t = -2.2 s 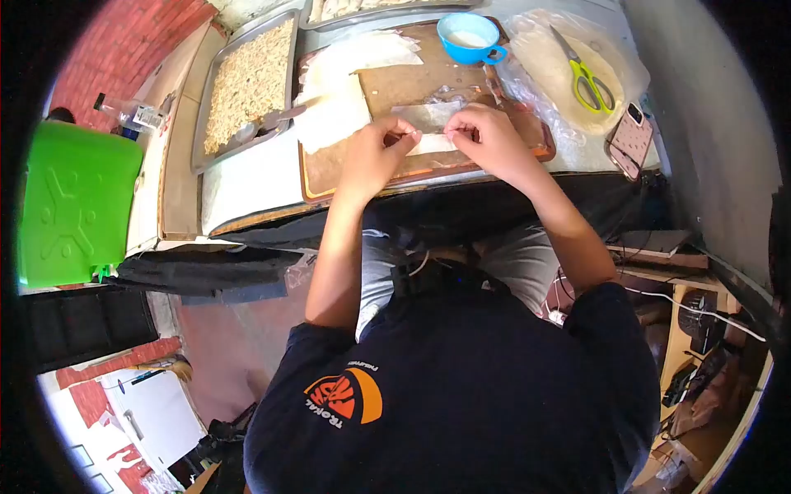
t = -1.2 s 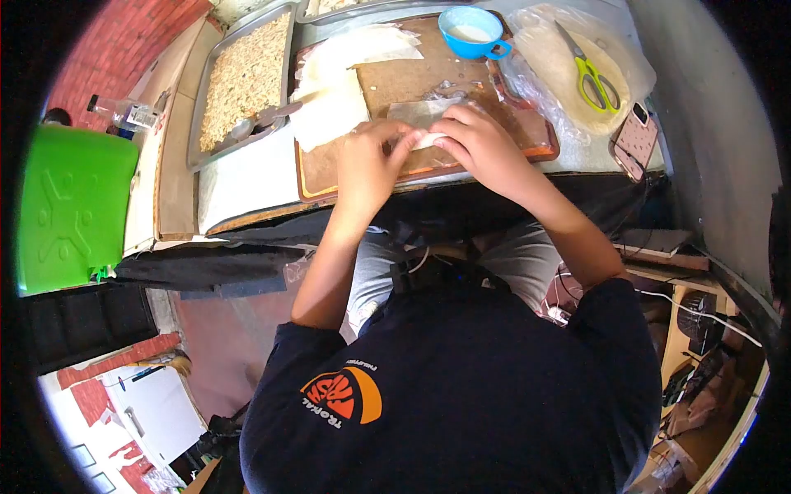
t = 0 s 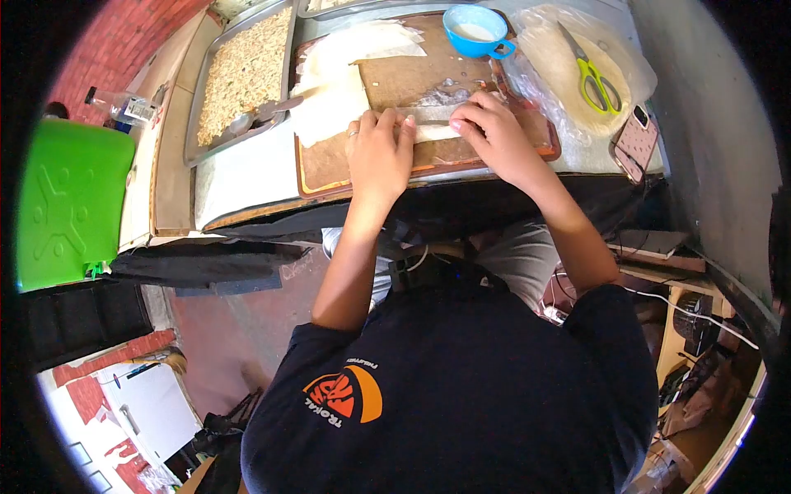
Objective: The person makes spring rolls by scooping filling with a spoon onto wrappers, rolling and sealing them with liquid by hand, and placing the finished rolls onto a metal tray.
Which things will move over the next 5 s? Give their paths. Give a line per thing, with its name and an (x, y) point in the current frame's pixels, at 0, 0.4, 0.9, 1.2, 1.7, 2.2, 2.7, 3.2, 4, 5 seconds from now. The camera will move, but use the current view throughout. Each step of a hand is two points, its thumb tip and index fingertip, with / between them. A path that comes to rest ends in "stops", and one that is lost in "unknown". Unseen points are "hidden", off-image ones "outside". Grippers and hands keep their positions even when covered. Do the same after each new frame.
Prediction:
spring roll: (429, 131) (431, 131) (431, 132) (432, 133) (423, 134) (430, 134) (434, 133) (434, 129) (430, 120) (431, 109)
left hand: (407, 123)/(397, 125) (416, 134)/(415, 127) (414, 143)/(412, 133) (416, 146)/(413, 138) (414, 144)/(412, 138) (413, 145)/(411, 138) (414, 146)/(411, 137) (420, 132)/(413, 124) (419, 117)/(408, 111) (414, 104)/(405, 100)
right hand: (453, 126)/(459, 120) (459, 101)/(462, 97) (457, 32)/(476, 31) (438, 91)/(437, 69) (425, 138)/(409, 104) (438, 137)/(413, 101) (477, 136)/(468, 109) (454, 131)/(455, 121) (450, 124)/(451, 115) (445, 108)/(450, 101)

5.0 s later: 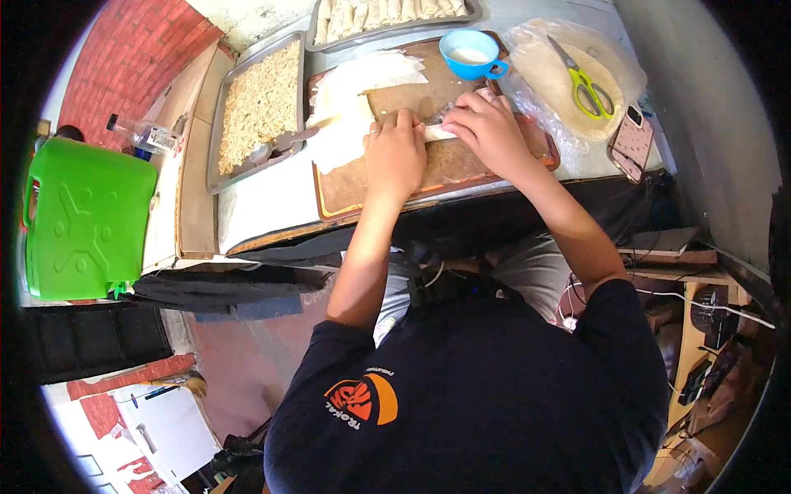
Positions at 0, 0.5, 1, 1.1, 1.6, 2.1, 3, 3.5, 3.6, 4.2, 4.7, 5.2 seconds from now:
spring roll: (436, 132) (432, 126) (428, 118) (428, 116) (423, 110) (418, 122) (436, 161) (444, 154) (444, 155) (423, 161) (429, 188) (406, 177)
left hand: (420, 129)/(412, 125) (424, 134)/(414, 125) (417, 111)/(406, 108) (421, 112)/(411, 109) (411, 109)/(405, 108) (414, 163)/(388, 114) (393, 141)/(433, 133) (394, 143)/(433, 135) (385, 145)/(420, 135) (363, 161)/(368, 138) (349, 215)/(346, 185) (383, 185)/(358, 179)
right hand: (449, 131)/(453, 124) (449, 122)/(449, 116) (445, 119)/(446, 112) (442, 117)/(444, 111) (432, 114)/(429, 101) (428, 142)/(418, 118) (440, 207)/(430, 144) (452, 178)/(464, 150) (456, 176)/(468, 150) (445, 182)/(473, 151) (473, 211)/(498, 156) (448, 187)/(445, 159)

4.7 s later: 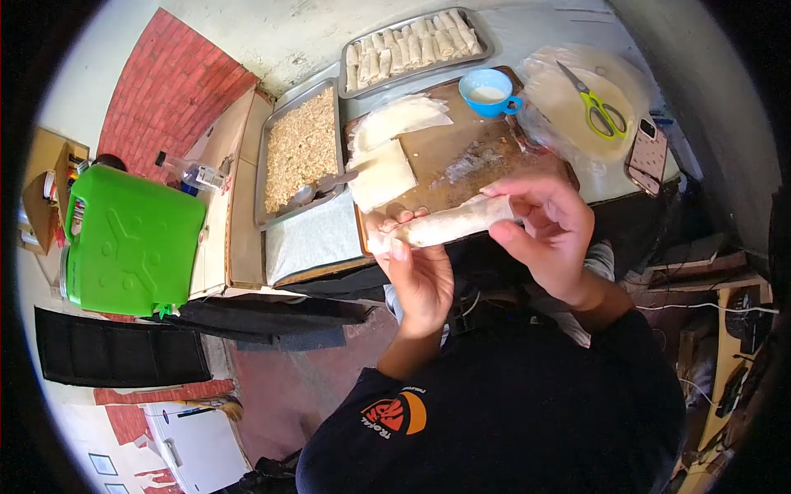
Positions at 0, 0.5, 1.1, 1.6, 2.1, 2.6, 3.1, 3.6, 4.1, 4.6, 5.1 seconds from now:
spring roll: (450, 224) (434, 215) (353, 159) (372, 60) (361, 65) hidden hidden hidden hidden hidden hidden
left hand: (386, 249)/(383, 224) (415, 223)/(393, 219) (339, 214)/(295, 214) (311, 237)/(297, 236) (314, 233)/(301, 232) (315, 227)/(305, 223) stops
right hand: (487, 241)/(503, 193) (469, 221)/(465, 198) (372, 163)/(366, 152) (361, 54)/(372, 52) (351, 62)/(358, 57) (390, 150)/(395, 141) (386, 155)/(393, 156) (393, 146)/(385, 139) (386, 152)/(379, 148) stops

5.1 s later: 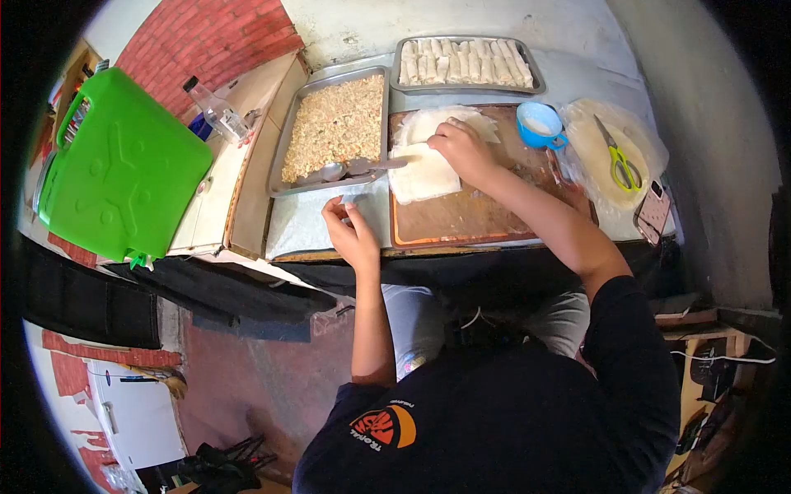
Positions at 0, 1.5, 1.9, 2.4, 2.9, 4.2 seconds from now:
square spring roll wrapper: (424, 173) (426, 167) (433, 163) (516, 226) (514, 192) (510, 192)
left hand: (349, 204)/(341, 198) (350, 204)/(344, 200) (352, 205)/(347, 201) (495, 221)/(496, 210) (497, 194)/(483, 176) (457, 191)/(406, 147)
right hand: (435, 146)/(433, 145) (440, 142)/(441, 129) (457, 138)/(455, 130) (553, 223)/(553, 226) (533, 169)/(532, 158) (480, 133)/(473, 123)

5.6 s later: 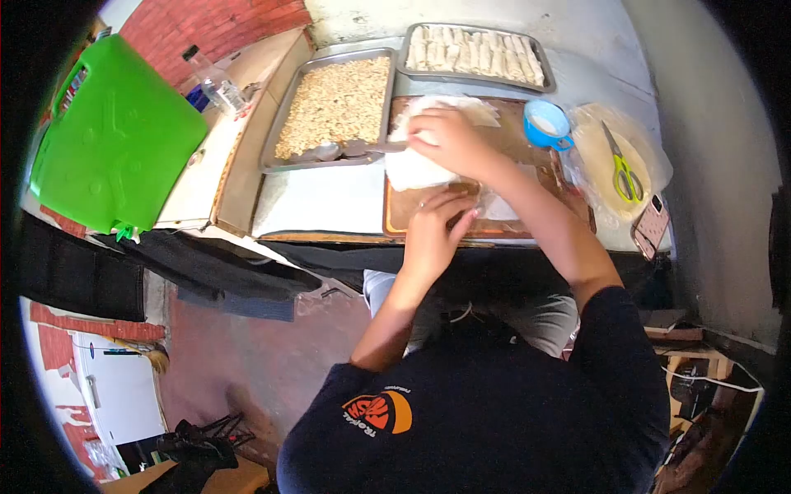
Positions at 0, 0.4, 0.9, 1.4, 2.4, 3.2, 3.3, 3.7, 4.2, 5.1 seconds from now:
metal spoon: (358, 149) (330, 114) (355, 111) (383, 135) (384, 141) (545, 185) (547, 189) (580, 179) (372, 115) (378, 139)
left hand: (472, 215)/(471, 202) (350, 218)/(339, 204) (373, 184)/(339, 161) (373, 184)/(339, 161) (366, 164)/(348, 151) (528, 205)/(531, 190) (529, 210)/(527, 200) (527, 213)/(529, 203) (467, 205)/(461, 188) (373, 172)/(354, 153)
right hand: (409, 141)/(415, 135) (364, 112)/(355, 112) (393, 102)/(368, 101) (416, 115)/(390, 124) (395, 131)/(392, 141) (573, 185)/(563, 188) (575, 190)/(566, 194) (611, 173)/(606, 176) (396, 114)/(394, 110) (396, 128)/(395, 124)

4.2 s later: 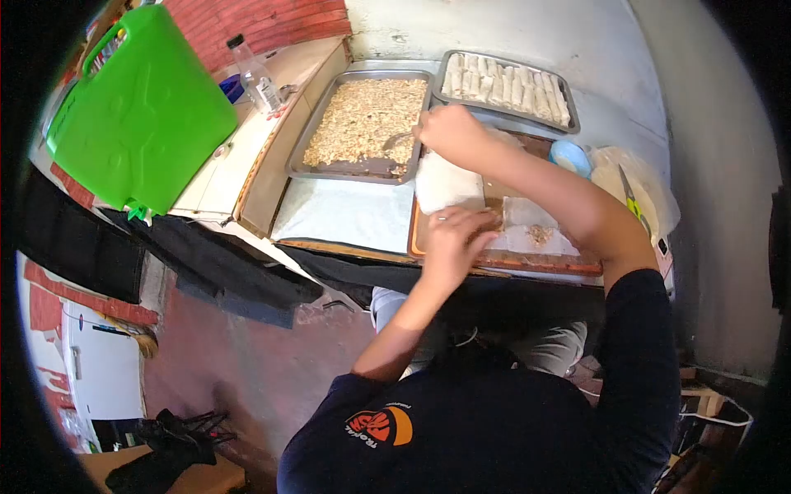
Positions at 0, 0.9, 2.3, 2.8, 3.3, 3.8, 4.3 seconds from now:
metal spoon: (407, 136) (404, 161) (416, 158) (574, 218) (580, 229) (590, 231) (590, 236)
left hand: (493, 235)/(489, 218) (404, 193)/(388, 172) (399, 181)/(382, 141) (536, 240)/(545, 222) (532, 238)/(533, 227) (536, 245)/(536, 225) (549, 257)/(551, 237)
right hand: (433, 139)/(431, 135) (433, 153)/(431, 149) (446, 159)/(436, 157) (589, 214)/(579, 212) (597, 225)/(589, 223) (608, 227)/(599, 224) (608, 233)/(599, 230)

